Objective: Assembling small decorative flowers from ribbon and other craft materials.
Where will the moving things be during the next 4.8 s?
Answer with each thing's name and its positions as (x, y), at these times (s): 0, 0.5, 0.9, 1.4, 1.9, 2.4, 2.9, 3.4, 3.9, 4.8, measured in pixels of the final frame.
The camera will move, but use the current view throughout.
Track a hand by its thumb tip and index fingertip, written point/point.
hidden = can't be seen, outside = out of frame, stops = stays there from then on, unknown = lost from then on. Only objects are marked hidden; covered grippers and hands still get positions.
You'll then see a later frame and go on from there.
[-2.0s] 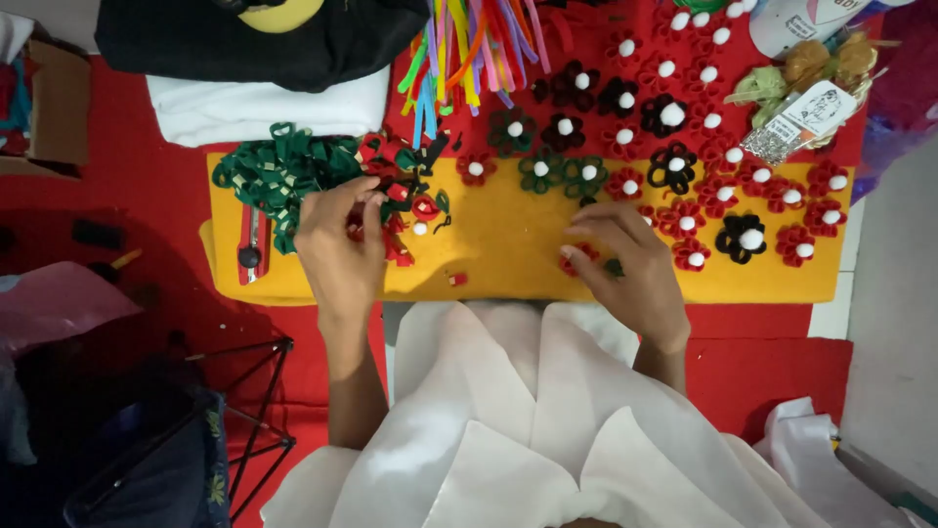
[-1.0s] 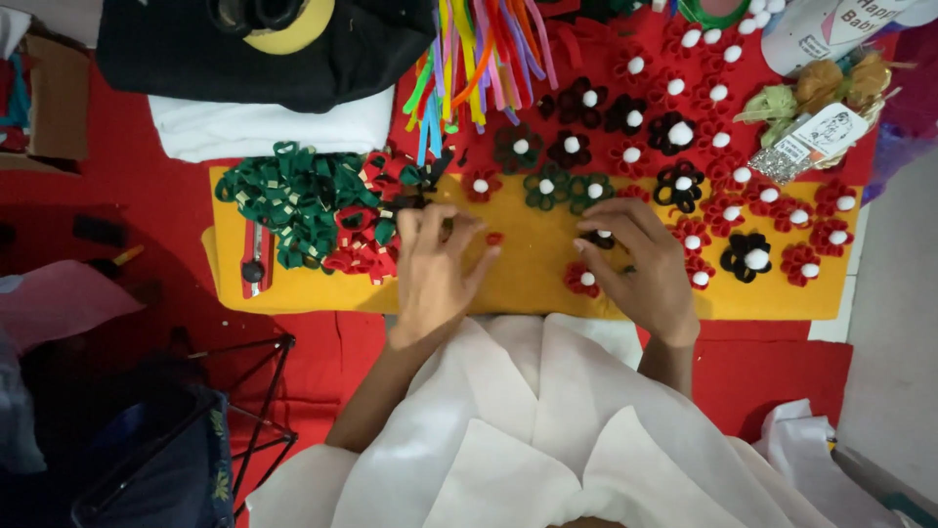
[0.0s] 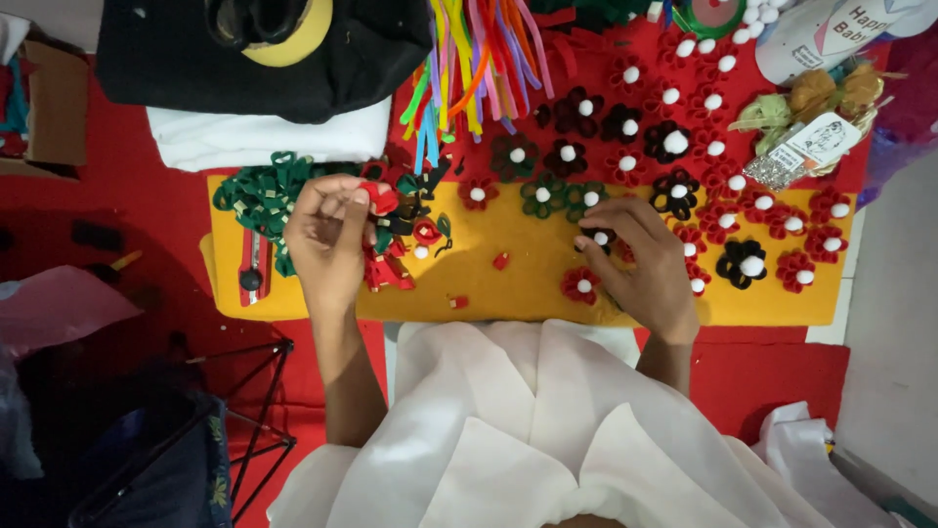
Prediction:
red ribbon loop petal: (501, 260) (501, 260) (501, 260) (501, 260) (501, 260) (501, 260) (508, 254) (513, 249) (503, 240) (501, 240)
red ribbon loop petal: (378, 197) (453, 235) (487, 257) (517, 246) (524, 249) (528, 246) (532, 240) (530, 250) (519, 244) (513, 243)
left hand: (362, 194)/(360, 187) (443, 236)/(435, 212) (467, 256)/(457, 232) (404, 174)/(398, 143) (511, 250)/(513, 233) (513, 239)/(519, 238) (506, 245)/(507, 219) (515, 257)/(520, 240) (498, 253)/(503, 228) (495, 245)/(509, 224)
right hand: (577, 234)/(581, 225) (532, 273)/(531, 245) (490, 259)/(486, 246) (515, 248)/(515, 239) (524, 250)/(524, 234) (542, 249)/(537, 237) (540, 241)/(535, 242) (536, 252)/(539, 254) (522, 248)/(522, 246) (522, 246)/(515, 230)

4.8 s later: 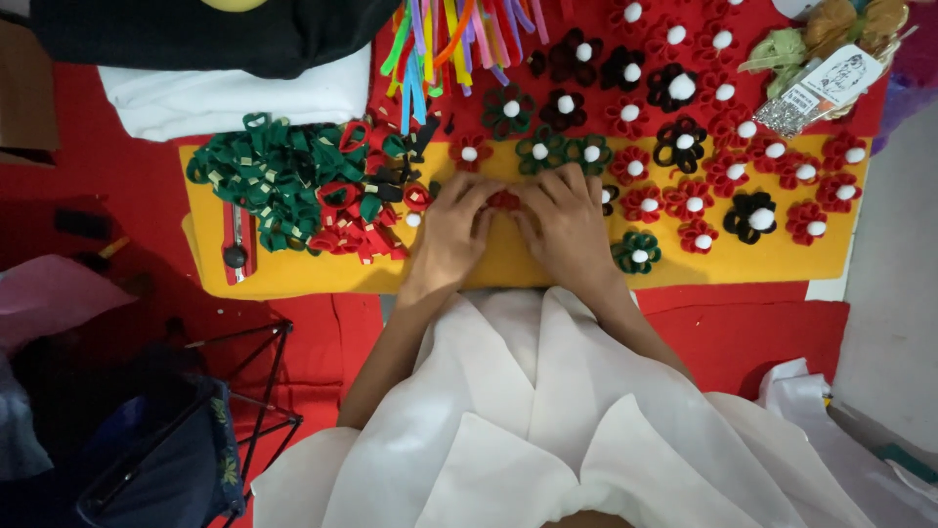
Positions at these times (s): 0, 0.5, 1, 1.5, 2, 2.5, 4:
red ribbon loop petal: hidden hidden hidden hidden (416, 202) (390, 197) (454, 218)
left hand: (492, 206)/(506, 183) (387, 223)/(385, 215) (389, 223)/(378, 212) (387, 223)/(380, 220) (396, 203)/(402, 196) (390, 190)/(390, 186) (460, 227)/(476, 205)
right hand: (520, 206)/(513, 189) (541, 211)/(546, 181) (561, 207)/(568, 190) (567, 210)/(580, 177) (574, 200)/(586, 171) (479, 214)/(473, 194) (517, 183)/(517, 180)

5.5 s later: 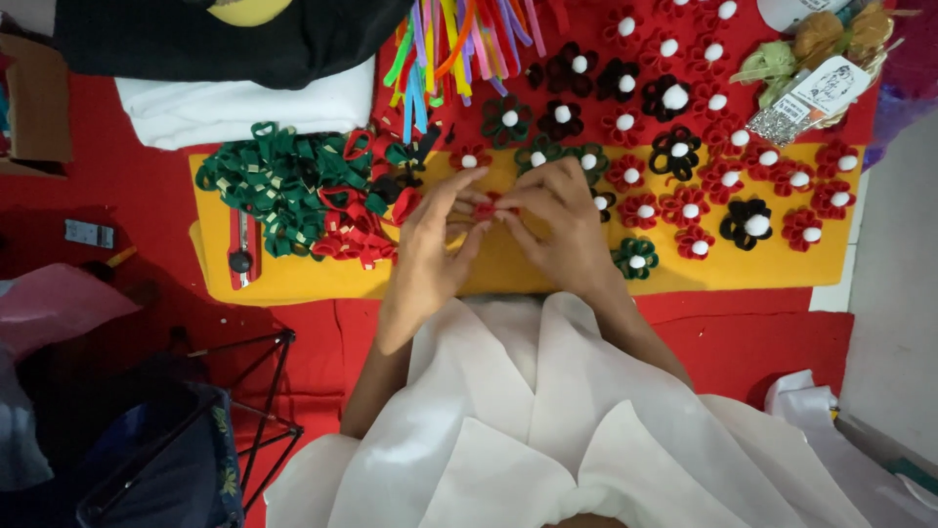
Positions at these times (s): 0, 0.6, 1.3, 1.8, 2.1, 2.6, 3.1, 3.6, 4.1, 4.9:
red ribbon loop petal: (485, 211) (499, 187) stops
red ribbon loop petal: hidden hidden hidden hidden hidden (360, 226) (377, 217) (418, 212) (449, 218) (494, 207)
left hand: (481, 225)/(484, 165) (504, 233)/(492, 186) (506, 221)/(497, 177) (448, 229)/(433, 206) (387, 213)/(381, 210) (374, 223)/(352, 225) (383, 221)/(372, 229) (427, 234)/(414, 237) (457, 231)/(442, 230) (483, 227)/(485, 198)
right hand: (501, 207)/(497, 203) (513, 183)/(518, 190) (541, 197)/(526, 198) (552, 202)/(538, 193) (554, 205)/(547, 202) (555, 206)/(548, 203) (543, 212)/(537, 204) (441, 213)/(434, 208) (465, 217)/(451, 213) (507, 210)/(513, 200)

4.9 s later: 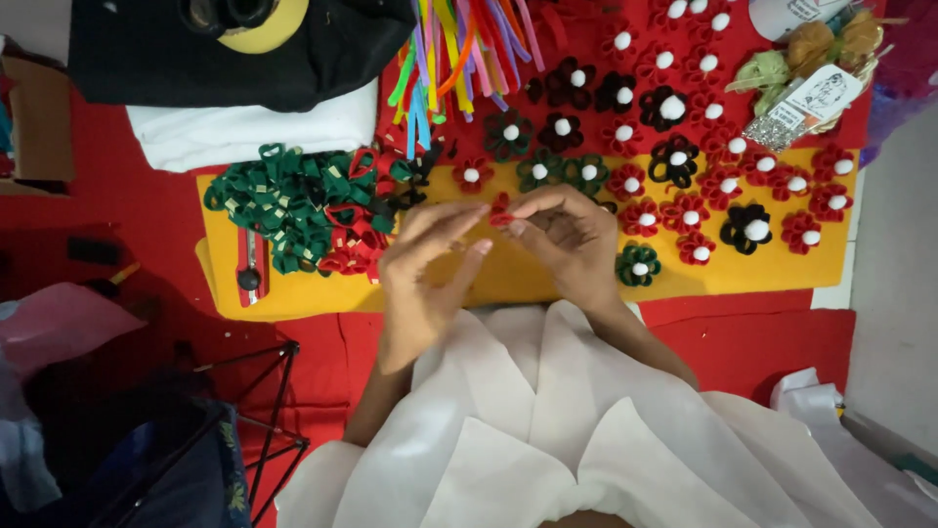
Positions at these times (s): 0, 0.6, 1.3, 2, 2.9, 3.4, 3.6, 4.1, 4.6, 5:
red ribbon loop petal: (500, 220) (504, 220) (531, 214) (519, 211) stops
left hand: (490, 241)/(492, 213) (494, 232)/(498, 201) (513, 229)/(496, 190) (511, 233)/(506, 198) (504, 232)/(494, 200) (511, 235)/(496, 200) (512, 234)/(497, 200) (454, 234)/(474, 229) (465, 231)/(472, 224) (475, 244)/(477, 229)
right hand: (512, 223)/(518, 213) (515, 235)/(513, 224) (534, 213)/(536, 203) (528, 206)/(529, 200) (535, 205)/(534, 207) (533, 210)/(532, 209) (540, 209)/(534, 208) (691, 38)/(674, 25) unknown

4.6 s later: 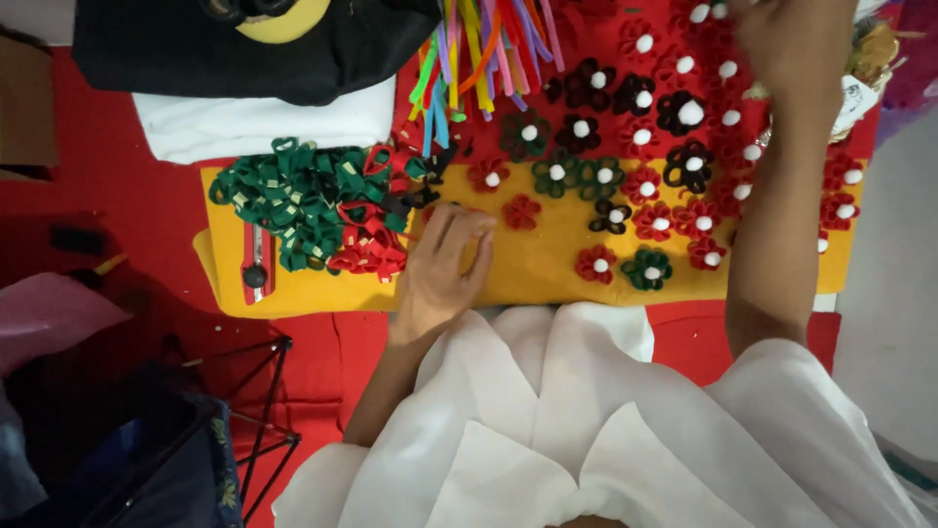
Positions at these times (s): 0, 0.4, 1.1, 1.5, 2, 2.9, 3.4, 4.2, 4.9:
red ribbon loop petal: hidden hidden hidden hidden hidden (368, 250) (441, 257) (546, 255) (551, 252)
left hand: (488, 232)/(496, 225) (496, 245)/(500, 230) (515, 250)/(531, 221) (510, 244)/(527, 212) (398, 238)/(386, 220) (377, 251)/(367, 244) (448, 266)/(444, 248) (484, 262)/(482, 249) (540, 253)/(534, 255)

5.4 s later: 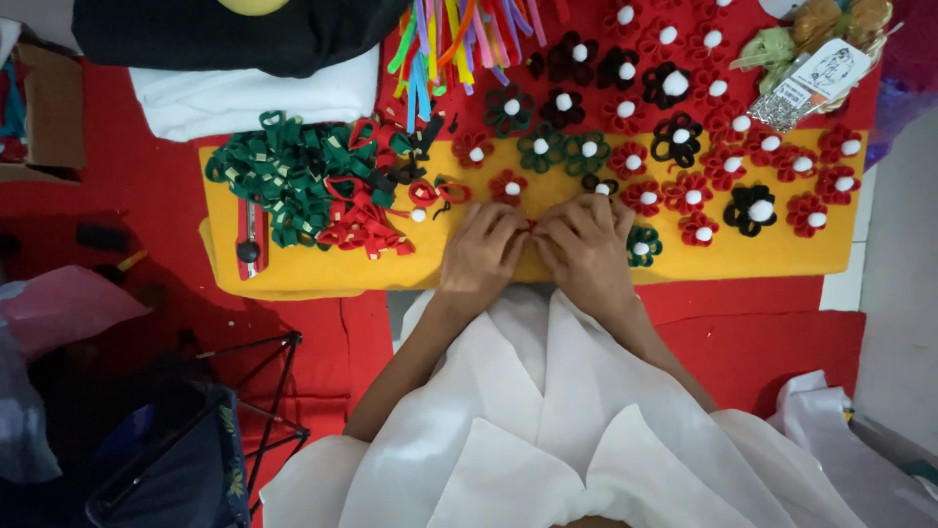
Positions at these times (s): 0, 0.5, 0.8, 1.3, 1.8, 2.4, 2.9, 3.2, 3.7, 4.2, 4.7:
red ribbon loop petal: hidden hidden hidden hidden (353, 224) (422, 201) (517, 214) (559, 199) (527, 212) (531, 220) (529, 221)
left hand: (524, 230)/(523, 228) (515, 230)/(522, 218) (511, 229)/(518, 218) (356, 228)/(346, 217) (362, 231)/(352, 219) (419, 207)/(418, 197) (512, 220)/(508, 207) (520, 235)/(514, 212) (512, 238)/(509, 214) (519, 232)/(523, 219) (520, 230)/(529, 219)
right hand: (539, 216)/(544, 220) (546, 231)/(545, 219) (550, 230)/(543, 219) (614, 192)/(597, 191) (614, 191)/(598, 192) (559, 215)/(559, 198) (529, 216)/(525, 212) (574, 197)/(570, 197) (539, 207)/(538, 211) (552, 210)/(548, 225) (557, 209)/(558, 226)

